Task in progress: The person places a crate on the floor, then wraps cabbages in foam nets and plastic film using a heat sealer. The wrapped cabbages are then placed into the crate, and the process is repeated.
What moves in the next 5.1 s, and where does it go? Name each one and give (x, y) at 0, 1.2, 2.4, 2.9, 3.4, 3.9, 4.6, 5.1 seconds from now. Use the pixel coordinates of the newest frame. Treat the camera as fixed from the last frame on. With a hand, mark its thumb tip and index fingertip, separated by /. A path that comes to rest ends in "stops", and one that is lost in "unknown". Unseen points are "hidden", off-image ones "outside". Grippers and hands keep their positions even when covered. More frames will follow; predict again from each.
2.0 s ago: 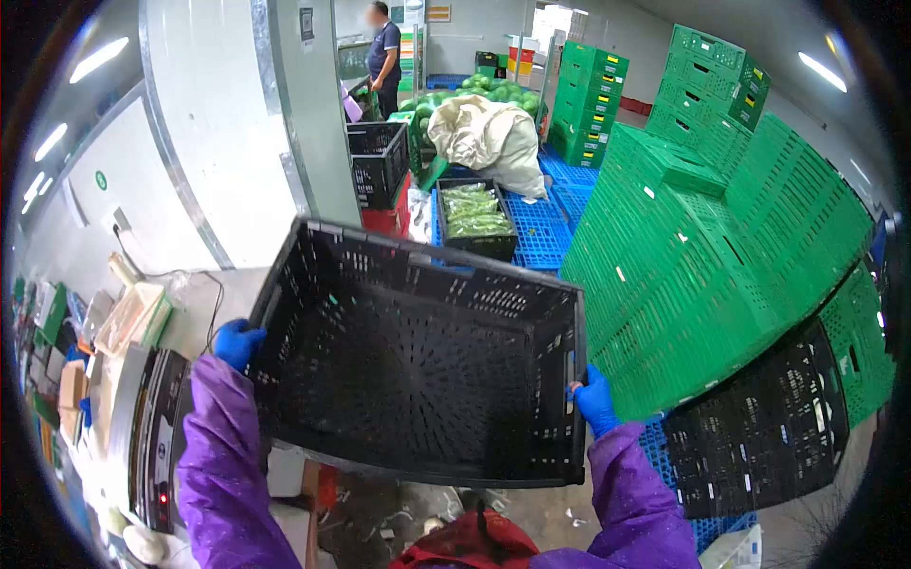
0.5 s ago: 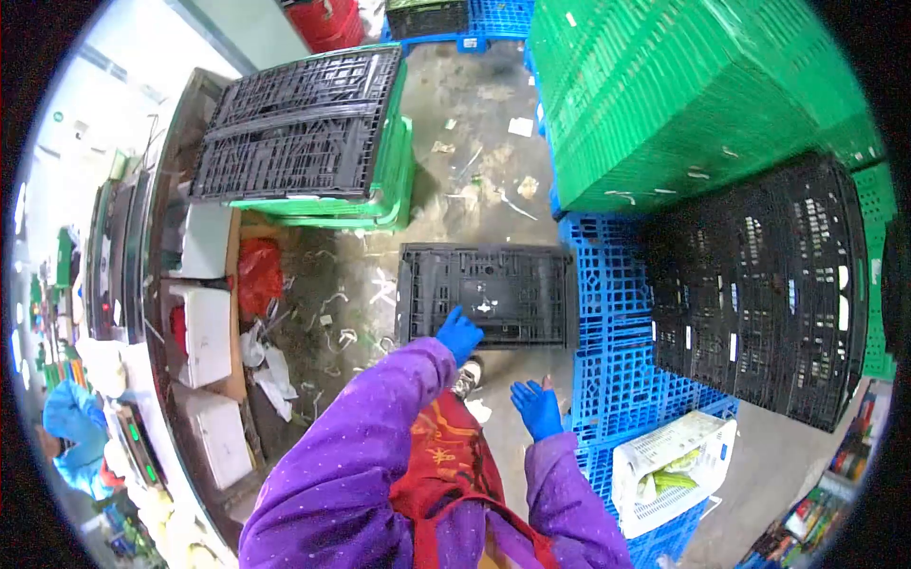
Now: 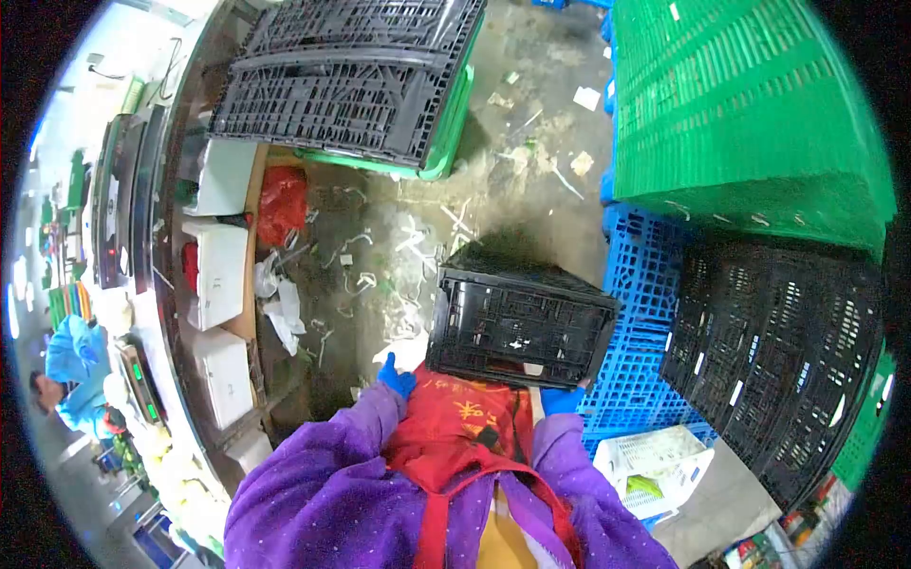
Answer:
black plastic crate: (520, 324) (523, 322) (240, 56) (275, 12) (190, 44) stops
cabbage in foam net: hidden hidden (119, 317) (119, 317) (119, 317) (119, 317) (121, 328) (77, 317)
left hand: (389, 349)/(408, 351) (423, 341)/(456, 323) (101, 169)/(106, 151) (163, 126)/(142, 129) (137, 235)/(143, 228) (123, 317)/(124, 340) (134, 338)/(138, 341) (87, 328)/(89, 332)
right hand: (590, 379)/(574, 358) (597, 370)/(582, 349) (154, 11)/outside (221, 107)/(230, 99) (115, 106)/(129, 104) (98, 320)/(96, 311) (105, 317)/(113, 303) (82, 321)/(76, 301)

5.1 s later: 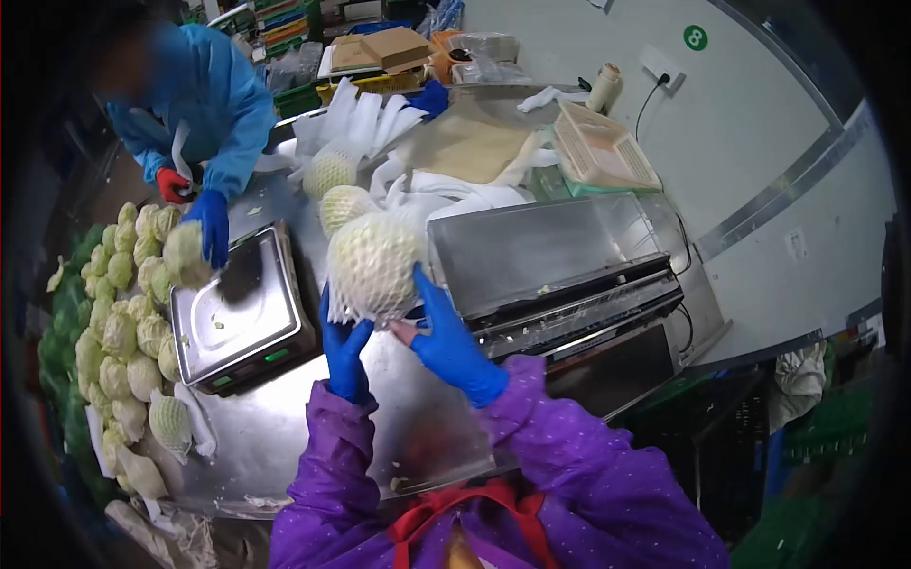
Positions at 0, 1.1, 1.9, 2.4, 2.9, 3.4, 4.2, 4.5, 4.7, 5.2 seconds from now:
cabbage in foam net: (377, 266) (582, 244) (582, 244) (583, 230) (611, 386) (609, 402) (564, 402) (553, 415) (542, 446) (562, 517)
left hand: (369, 321)/(336, 282) (467, 338)/(495, 338) (582, 203)/(603, 167) (555, 266)/(541, 206) (581, 422)/(561, 379) (584, 427)/(583, 397) (486, 408)/(477, 408) (500, 407)/(485, 408) (499, 424)/(491, 422) (547, 501)/(587, 440)
right hand: (394, 324)/(422, 267) (651, 293)/(632, 291) (722, 203)/(713, 183) (595, 252)/(582, 217) (651, 387)/(623, 359) (648, 369)/(642, 381) (597, 361)/(598, 361) (572, 368)/(563, 375) (547, 393)/(539, 400) (536, 429)/(508, 436)

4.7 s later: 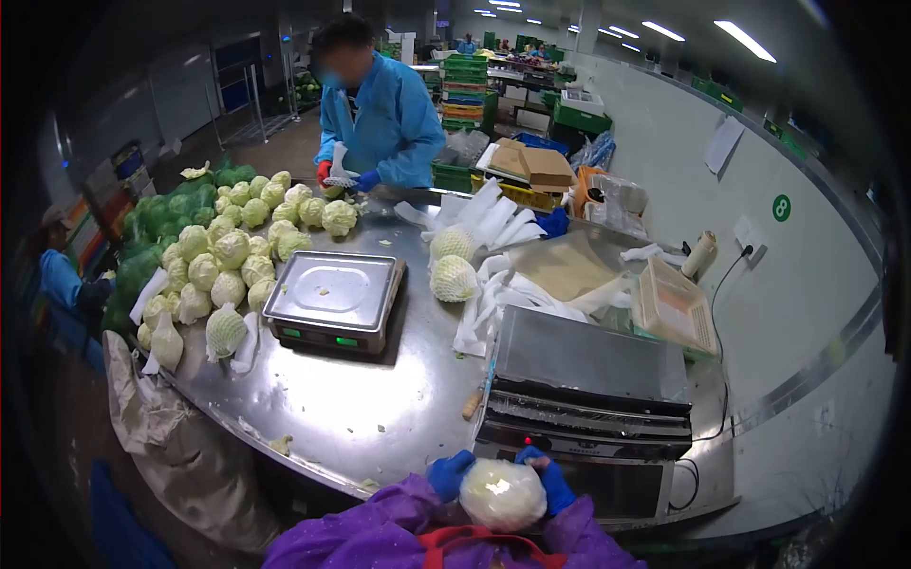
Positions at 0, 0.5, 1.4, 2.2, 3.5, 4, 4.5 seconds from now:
cabbage in foam net: (503, 494) (482, 530) outside outside hidden hidden hidden
cabbage in foam net: (454, 277) (454, 277) (454, 277) (454, 277) (476, 270) (593, 356) (582, 352)
left hand: (481, 467)/(475, 466) (478, 494)/(537, 483) outside/(695, 564) outside/(666, 568) (452, 266)/(448, 256) (583, 355)/(568, 329) (559, 339)/(548, 325)
right hand: (530, 461)/(521, 465) (505, 473)/(481, 476) outside outside (492, 278)/(500, 247) (623, 370)/(626, 343) (632, 387)/(631, 365)

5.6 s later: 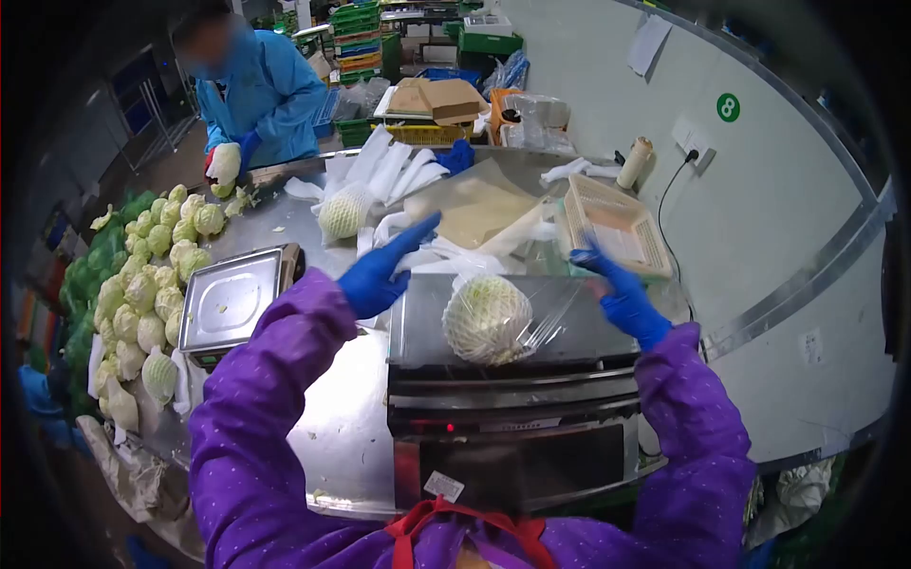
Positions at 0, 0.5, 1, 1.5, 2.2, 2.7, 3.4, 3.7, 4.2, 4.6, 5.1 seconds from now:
cabbage in foam net: (487, 319) (491, 322) (491, 484) (473, 478) (467, 466) (414, 493) (422, 558) (611, 568) (657, 537) (663, 539) hidden
cabbage in foam net: (343, 213) (343, 213) (343, 213) (343, 213) (343, 213) (343, 213) (343, 213) (343, 213) (343, 213) (343, 213) (321, 318)
left hand: (417, 277)/(437, 230) (470, 350)/(478, 281) (465, 512)/(471, 453) (440, 489)/(457, 464) (397, 441)/(396, 448) (384, 457)/(377, 440) (404, 496)/(436, 486) (582, 548)/(606, 522) (614, 556)/(622, 548) (481, 481)/(495, 464) (290, 333)/(298, 337)
right hand: (598, 283)/(581, 254) (517, 344)/(513, 285) (561, 491)/(542, 468) (551, 473)/(545, 488) (512, 439)/(515, 437) (412, 465)/(385, 467) outside/(429, 527) outside/(644, 545) (668, 550)/(667, 536) (691, 543)/(687, 543) (371, 335)/(368, 321)

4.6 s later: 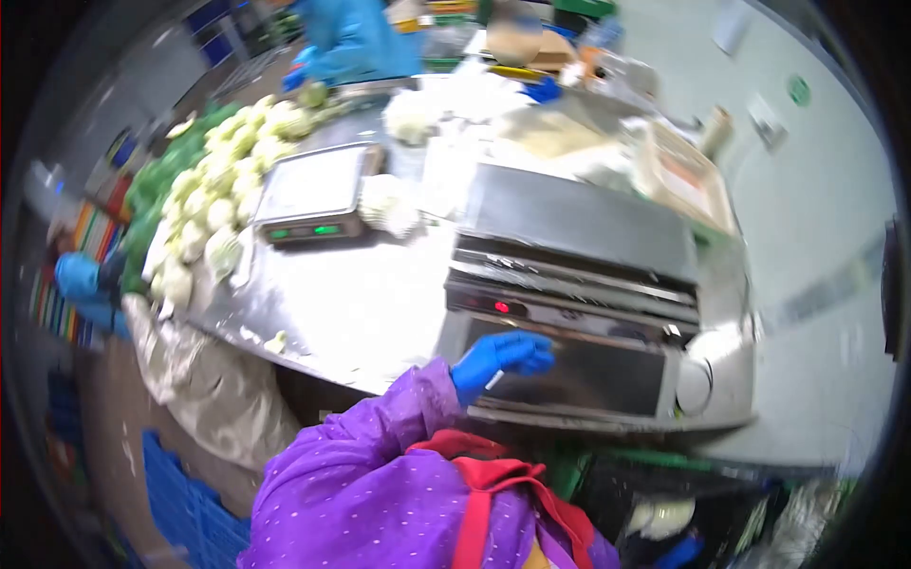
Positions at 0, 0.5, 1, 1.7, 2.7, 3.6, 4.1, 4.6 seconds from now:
cabbage in foam net: (387, 203) (383, 201) (388, 185) (576, 218) (556, 198) (580, 219) stops
left hand: (522, 342)/(539, 335) (365, 209)/(371, 220) (362, 191)/(388, 199) (491, 201)/(493, 204) (550, 174)/(538, 173) (465, 256)/(487, 261) (521, 122)/(549, 98) (558, 229)/(562, 174)
right hand: (697, 528)/(693, 529) (448, 180)/(447, 174) (393, 175)/(407, 159) (638, 227)/(635, 219) (611, 223)/(605, 197) (626, 273)/(620, 269) (701, 189)/(693, 156) (595, 230)/(596, 194)

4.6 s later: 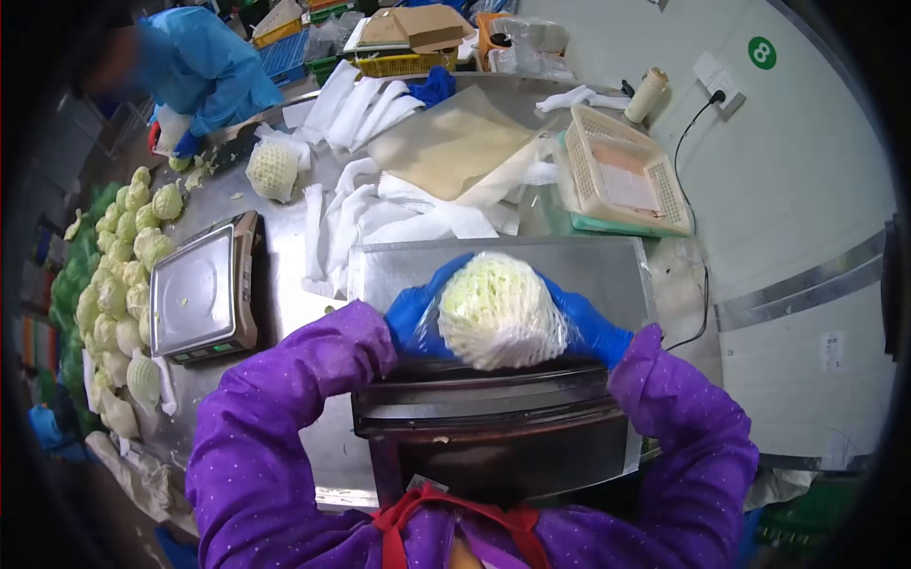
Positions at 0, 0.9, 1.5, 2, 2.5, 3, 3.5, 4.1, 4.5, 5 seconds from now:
cabbage in foam net: hidden (653, 535) (653, 535) (653, 535) (653, 535) (653, 535) (666, 523) (640, 515) (653, 523) (648, 523)
cabbage in foam net: (498, 312) (473, 498) (470, 479) (409, 508) (368, 559) outside (684, 558) (673, 511) (663, 495) (662, 491)
left hand: (475, 354)/(467, 260) (420, 508)/(445, 490) (389, 466)/(392, 471) (363, 478)/(355, 465) (379, 543)/(398, 512) outside outside/(685, 553) (639, 548)/(669, 525) (661, 556)/(688, 536) (679, 522)/(700, 502)
right hand: (525, 335)/(520, 274) (567, 487)/(556, 502) (519, 464)/(520, 465) (402, 478)/(405, 485) (377, 568)/(362, 520) outside outside/(695, 558) (691, 523)/(690, 506) (682, 515)/(678, 499) (674, 513)/(674, 498)

